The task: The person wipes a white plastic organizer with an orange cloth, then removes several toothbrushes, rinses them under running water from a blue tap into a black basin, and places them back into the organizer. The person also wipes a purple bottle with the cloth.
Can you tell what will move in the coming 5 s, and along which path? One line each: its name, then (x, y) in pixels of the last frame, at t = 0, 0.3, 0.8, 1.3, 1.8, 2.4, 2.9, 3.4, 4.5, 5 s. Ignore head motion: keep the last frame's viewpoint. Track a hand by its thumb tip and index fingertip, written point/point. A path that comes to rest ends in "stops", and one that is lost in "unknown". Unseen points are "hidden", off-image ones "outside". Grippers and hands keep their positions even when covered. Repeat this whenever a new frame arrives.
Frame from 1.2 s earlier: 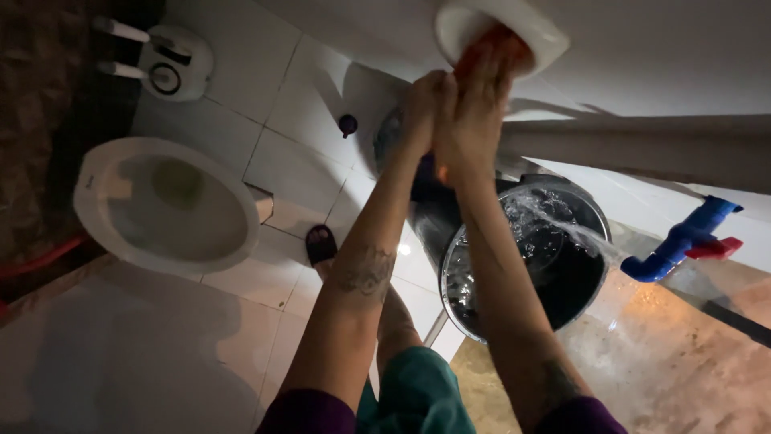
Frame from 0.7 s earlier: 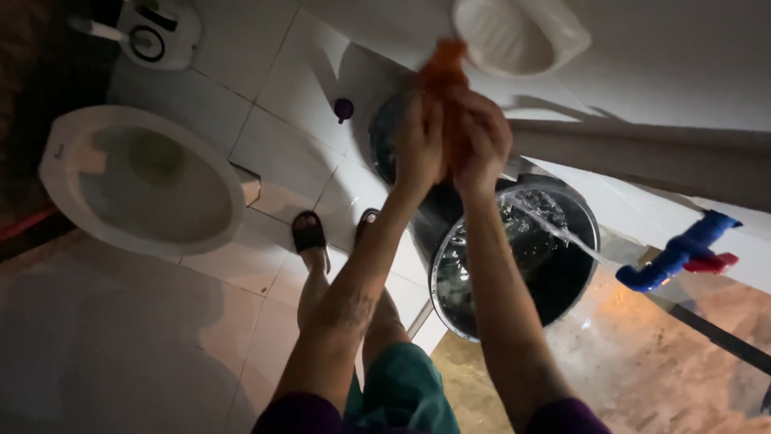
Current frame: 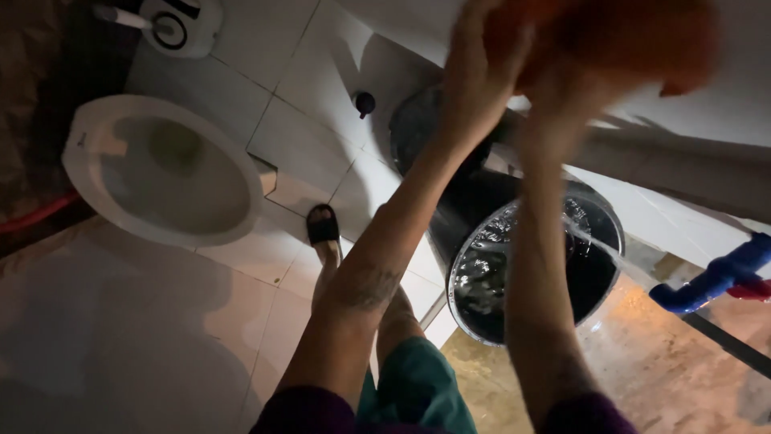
orange cloth: (602, 42) (521, 64) (458, 142) (434, 156) (459, 207) (604, 399) outside (554, 422) (556, 313) (540, 186)
purple pump bottle: (364, 104) hidden hidden hidden hidden (417, 354) (464, 355) (433, 375) (720, 235) (631, 141)
left hand: (515, 44)/(495, 11) (368, 82)/(373, 83) (371, 126)/(368, 110) (377, 161)/(383, 152) (431, 242)/(405, 172) (438, 422)/(446, 309) outside/(438, 336) (447, 427)/(466, 345) (494, 394)/(455, 291) (482, 307)/(469, 222)
right hand: (561, 84)/(621, 58) (492, 101)/(507, 80) (532, 163)/(509, 131) (426, 206)/(427, 161) (475, 182)/(498, 160) outside/(750, 297) outside outside/(674, 341) (581, 307)/(634, 249) (502, 175)/(522, 145)

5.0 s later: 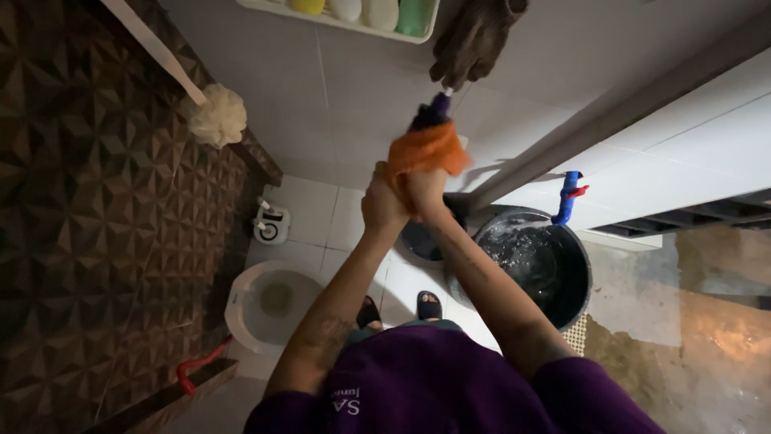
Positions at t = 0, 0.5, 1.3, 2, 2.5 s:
orange cloth: (426, 154) (432, 167) (427, 177) (427, 147) outside
purple pump bottle: (428, 121) (411, 127) (416, 130) (403, 36) outside
left hand: (420, 188)/(394, 161) (427, 140)/(410, 113) (437, 92)/(415, 103) (444, 43)/outside outside
right hand: (409, 157)/(411, 146) (400, 167)/(416, 134) (400, 163)/(416, 142) (411, 122)/(407, 114) outside

